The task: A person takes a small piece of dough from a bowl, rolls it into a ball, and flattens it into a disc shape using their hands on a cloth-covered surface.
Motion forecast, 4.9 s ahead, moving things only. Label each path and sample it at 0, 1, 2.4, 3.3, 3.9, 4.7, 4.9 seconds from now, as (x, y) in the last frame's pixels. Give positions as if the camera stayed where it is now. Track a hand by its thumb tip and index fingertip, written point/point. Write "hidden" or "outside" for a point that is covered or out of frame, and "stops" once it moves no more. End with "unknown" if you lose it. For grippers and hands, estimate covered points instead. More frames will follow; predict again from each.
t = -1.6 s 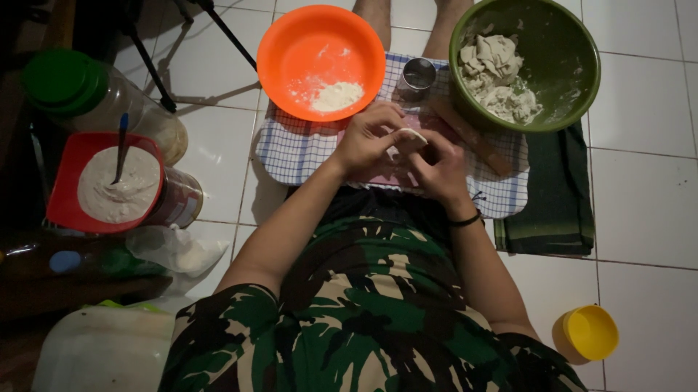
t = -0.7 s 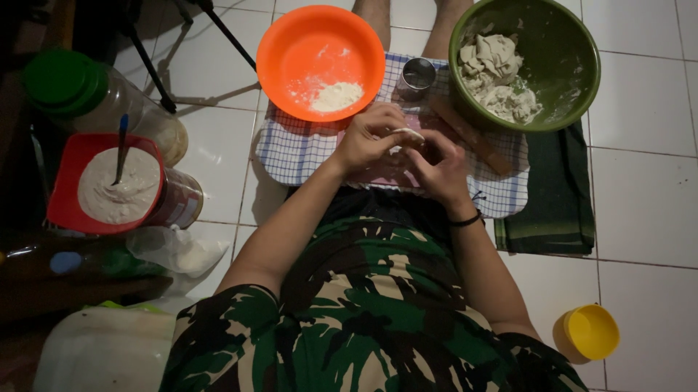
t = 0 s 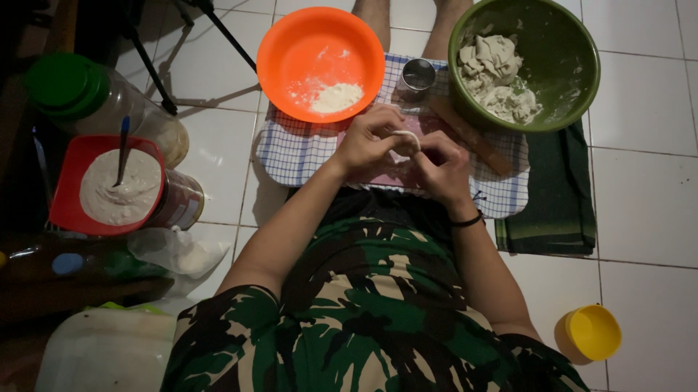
left hand: (412, 143)/(407, 137) (408, 138)/(407, 135) (413, 147)/(413, 143) (405, 136)/(404, 127) (411, 144)/(410, 135) (412, 142)/(415, 124) (408, 145)/(409, 138)
right hand: (413, 151)/(413, 148) (407, 153)/(415, 127) (413, 158)/(416, 138) (425, 151)/(421, 139) (421, 153)/(418, 144) (420, 154)/(417, 147) (417, 154)/(416, 140)

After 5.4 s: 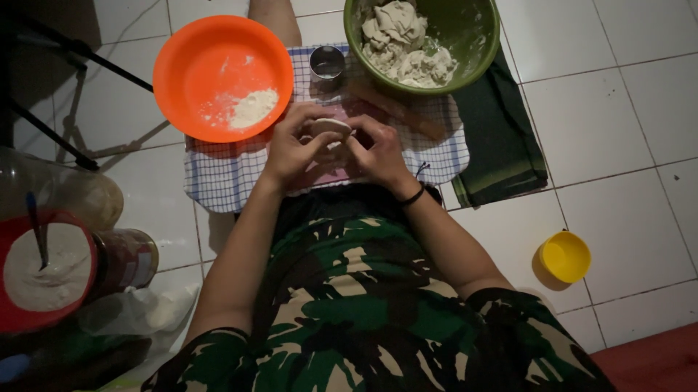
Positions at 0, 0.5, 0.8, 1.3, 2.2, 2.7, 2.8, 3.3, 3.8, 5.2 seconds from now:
left hand: (337, 132)/(330, 113) (327, 129)/(327, 121) (333, 132)/(330, 119) (329, 128)/(324, 117) (336, 128)/(330, 107) (332, 121)/(323, 102) (334, 122)/(325, 95) (335, 132)/(328, 122) (332, 131)/(328, 118) (337, 133)/(331, 129)

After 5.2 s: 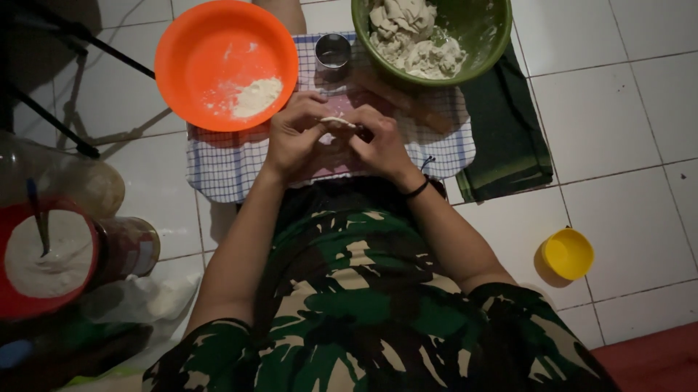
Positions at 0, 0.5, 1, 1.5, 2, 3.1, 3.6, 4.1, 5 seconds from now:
left hand: (341, 123)/(335, 118) (328, 111)/(324, 107) (340, 121)/(334, 101) (339, 121)/(333, 110) (336, 120)/(330, 117) (341, 126)/(337, 119) (338, 117)/(330, 108) (333, 117)/(328, 121) (337, 120)/(327, 108)

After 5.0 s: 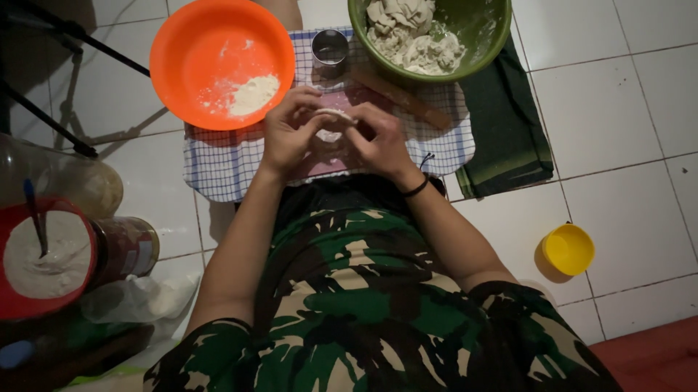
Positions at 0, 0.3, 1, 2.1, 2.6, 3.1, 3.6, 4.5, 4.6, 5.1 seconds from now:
left hand: (337, 117)/(327, 105) (345, 126)/(337, 117) (340, 122)/(334, 114) (331, 119)/(326, 111) (332, 127)/(334, 118) (338, 123)/(335, 118) (337, 116)/(333, 113) (338, 119)/(335, 114) (335, 120)/(334, 116) (336, 124)/(333, 120)

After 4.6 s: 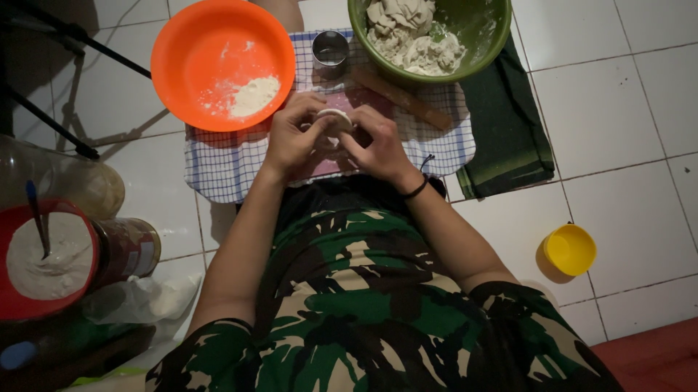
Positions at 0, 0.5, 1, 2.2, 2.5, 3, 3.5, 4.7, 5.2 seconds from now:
small dough disc: (334, 120) (336, 122) (339, 112) (341, 119) (339, 126) (339, 122) (334, 126) (329, 120) (321, 114)
left hand: (334, 120)/(333, 115) (334, 123)/(332, 120) (338, 120)/(336, 118) (339, 121)/(330, 109) (340, 127)/(333, 122) (337, 124)/(331, 119) (337, 123)/(331, 122) (332, 109)/(326, 107) (325, 104)/(321, 104)
right hand: (340, 132)/(341, 126) (342, 130)/(340, 120) (344, 120)/(346, 121) (350, 125)/(344, 120) (347, 130)/(338, 125) (353, 127)/(340, 119) (344, 137)/(332, 123) (356, 106)/(359, 125) (347, 105)/(346, 107)

